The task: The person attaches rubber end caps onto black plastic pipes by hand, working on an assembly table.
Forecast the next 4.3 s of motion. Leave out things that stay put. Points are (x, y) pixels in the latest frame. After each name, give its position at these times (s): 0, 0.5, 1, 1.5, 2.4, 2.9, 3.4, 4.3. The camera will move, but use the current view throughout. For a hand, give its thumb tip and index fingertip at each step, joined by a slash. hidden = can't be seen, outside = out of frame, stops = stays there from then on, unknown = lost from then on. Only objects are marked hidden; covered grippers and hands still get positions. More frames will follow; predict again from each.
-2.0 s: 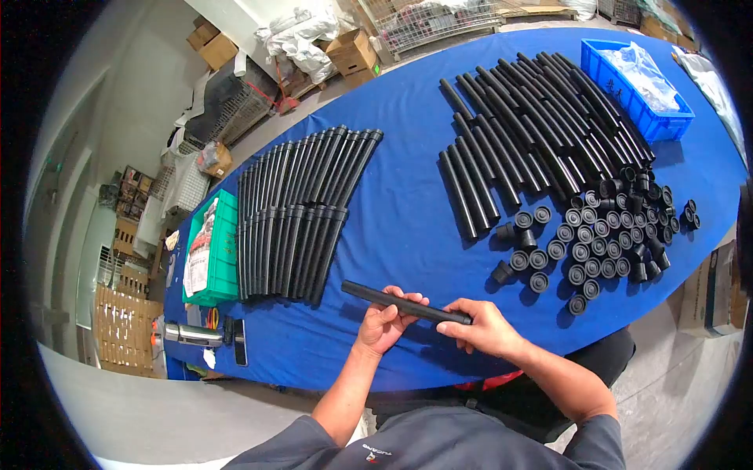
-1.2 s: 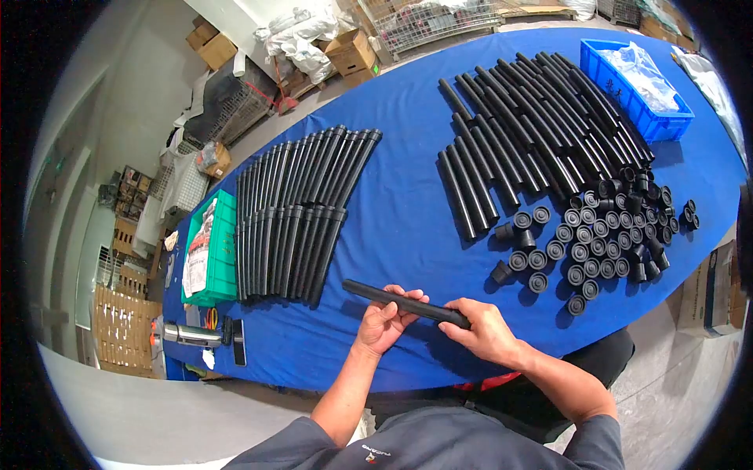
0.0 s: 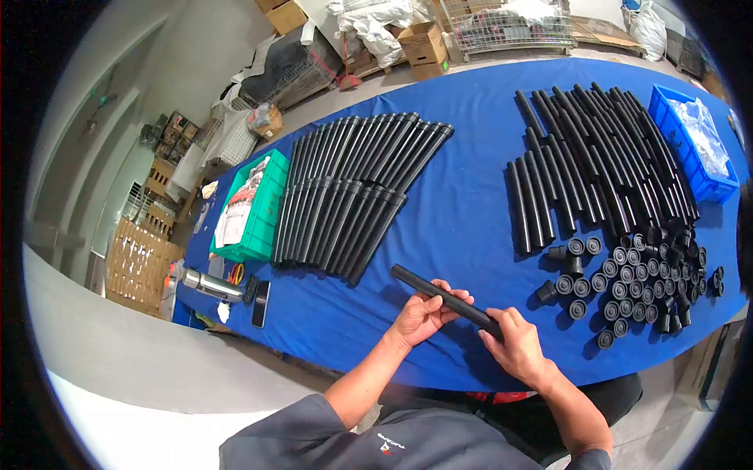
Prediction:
black plastic pipe with end cap: (448, 300) (450, 301) (454, 301) (454, 302) (472, 306) (470, 308) (470, 306) (462, 304)

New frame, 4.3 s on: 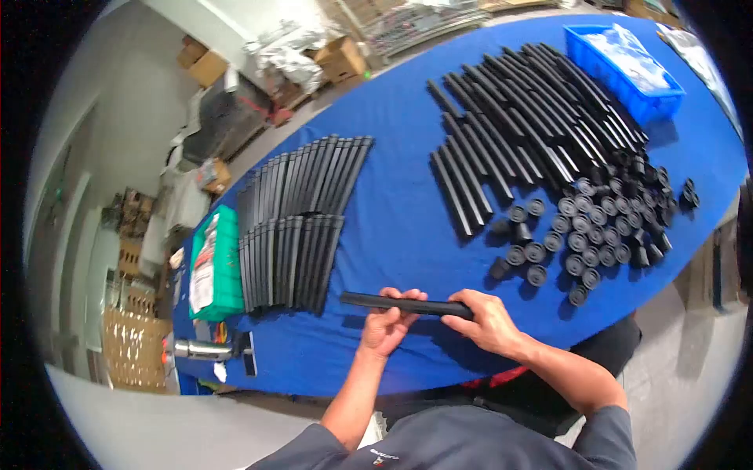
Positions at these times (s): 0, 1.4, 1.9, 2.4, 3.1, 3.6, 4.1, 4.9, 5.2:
black plastic pipe with end cap: (408, 305) (419, 315) (348, 181) (328, 169) stops
small bunch of black rubber caps: (689, 195) (689, 195) (689, 195) (689, 195) (689, 195) (689, 195) (688, 192) (692, 159) (660, 181)
left hand: (395, 311)/(396, 296) (419, 327)/(420, 307) (352, 200)/(344, 182) (331, 168)/(325, 163) (330, 174)/(320, 162) (406, 190)/(403, 188) stops
right hand: (445, 320)/(452, 304) (447, 323)/(451, 307) (444, 330)/(449, 290) (450, 322)/(451, 296) (450, 321)/(451, 305) (480, 319)/(479, 296) (679, 182)/(697, 175) (690, 156)/(689, 146) (459, 305)/(445, 293)

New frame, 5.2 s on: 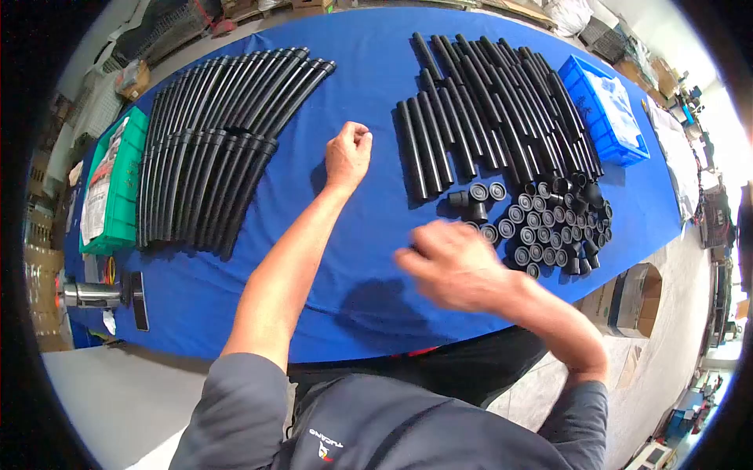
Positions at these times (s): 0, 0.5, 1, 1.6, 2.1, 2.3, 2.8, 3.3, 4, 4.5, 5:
small bunch of black rubber caps: (611, 214) (531, 225) (415, 241) stops
black rubber end cap: (459, 199) (459, 199) (455, 205) stops
black rubber end cap: (487, 256) (487, 256) (487, 256) (487, 256) hidden hidden hidden hidden (477, 265) (471, 252) (476, 250)
right hand: (422, 274)/(411, 259) (393, 261)/(390, 240) (466, 205)/(456, 196) (454, 222)/(442, 205) (452, 228)/(458, 198) (450, 250)/(459, 224) (445, 273)/(436, 257) (485, 231)/(469, 213) (475, 277)/(470, 251) (468, 267)/(460, 248) (480, 267)/(477, 230)

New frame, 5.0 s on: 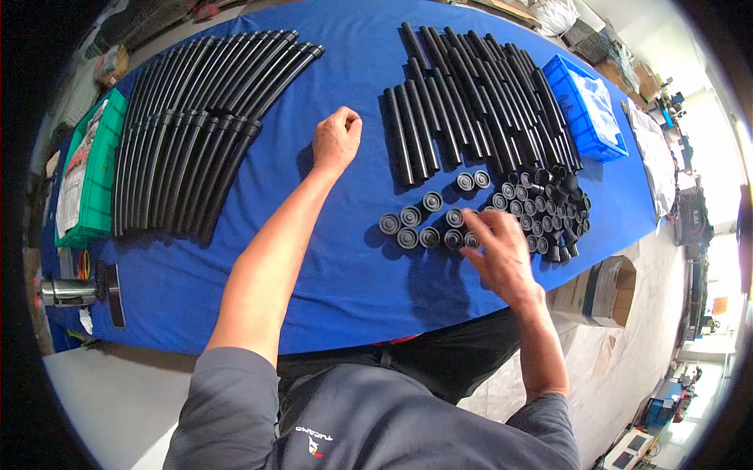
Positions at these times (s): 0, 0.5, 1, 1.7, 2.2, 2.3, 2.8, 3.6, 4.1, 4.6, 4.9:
black plastic pipe: (400, 136) (400, 136) (400, 136) (400, 136) (400, 136) (400, 136) (399, 136) (363, 176) stops
small bunch of black rubber caps: (402, 226) (402, 226) (434, 224) (436, 215) stops
left hand: (358, 120)/(355, 121) (389, 232)/(381, 178) (447, 260)/(458, 200) (444, 258)/(444, 190) (434, 251)/(428, 197) (426, 236)/(420, 196) (381, 168)/(417, 140) (368, 197)/(383, 189) (374, 164)/(388, 160) (378, 159)/(401, 132) (370, 160)/(390, 135)
right hand: (468, 252)/(466, 214) (509, 294)/(540, 263) (491, 276)/(514, 241) (485, 279)/(506, 251) (477, 248)/(501, 221) (475, 247)/(500, 220) (454, 270)/(479, 254) (375, 302)/(382, 294) (376, 292)/(378, 285) stops

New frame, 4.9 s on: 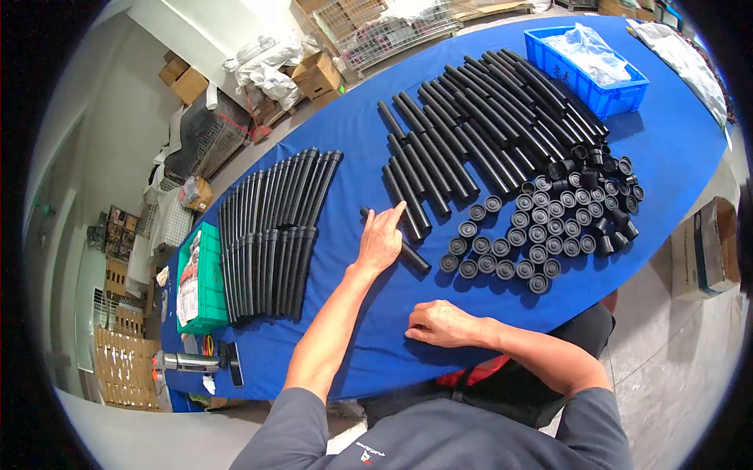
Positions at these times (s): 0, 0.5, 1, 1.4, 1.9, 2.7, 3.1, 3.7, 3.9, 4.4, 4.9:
black plastic pipe: (395, 242) (396, 241) (377, 268) (391, 330) (396, 338) (393, 336) (361, 336) (390, 330) (389, 339) (395, 330) (368, 311)
black rubber end cap: (448, 263) (448, 263) (448, 263) (448, 263) (448, 263) (448, 263) (448, 263) (448, 263) (448, 263) (448, 263) (437, 275)
left hand: (393, 230)/(401, 204) (392, 230)/(399, 204) (369, 272)/(371, 257) (383, 342)/(386, 326) (377, 358)/(373, 343) (385, 359)/(383, 337) (377, 343)/(377, 330) (377, 345)/(371, 330) (378, 358)/(376, 340) (371, 355)/(369, 335) (368, 319)/(378, 303)

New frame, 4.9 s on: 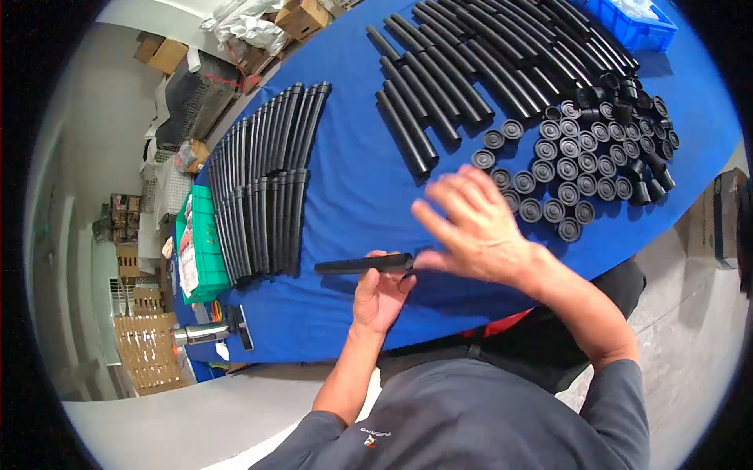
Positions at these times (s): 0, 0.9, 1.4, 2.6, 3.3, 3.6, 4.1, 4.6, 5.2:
black plastic pipe: (367, 264) (346, 249) (351, 250) (374, 253) (370, 252) stops
black rubber end cap: (449, 215) (425, 240) (426, 245) hidden hidden hidden hidden hidden (430, 260)
left hand: (369, 273)/(380, 252) (373, 250)/(370, 234) (381, 251)/(377, 237) (344, 258)/(347, 243) (349, 257)/(350, 242) (349, 261)/(349, 244) (350, 256)/(353, 239) (348, 259)/(351, 242) (350, 259)/(353, 245)
right hand: (432, 261)/(431, 214) (420, 254)/(423, 232) (418, 259)/(414, 237) (416, 264)/(421, 244) (412, 268)/(417, 251) (411, 271)/(416, 252) (411, 273)/(416, 249) (409, 270)/(414, 255) (412, 273)/(414, 258)

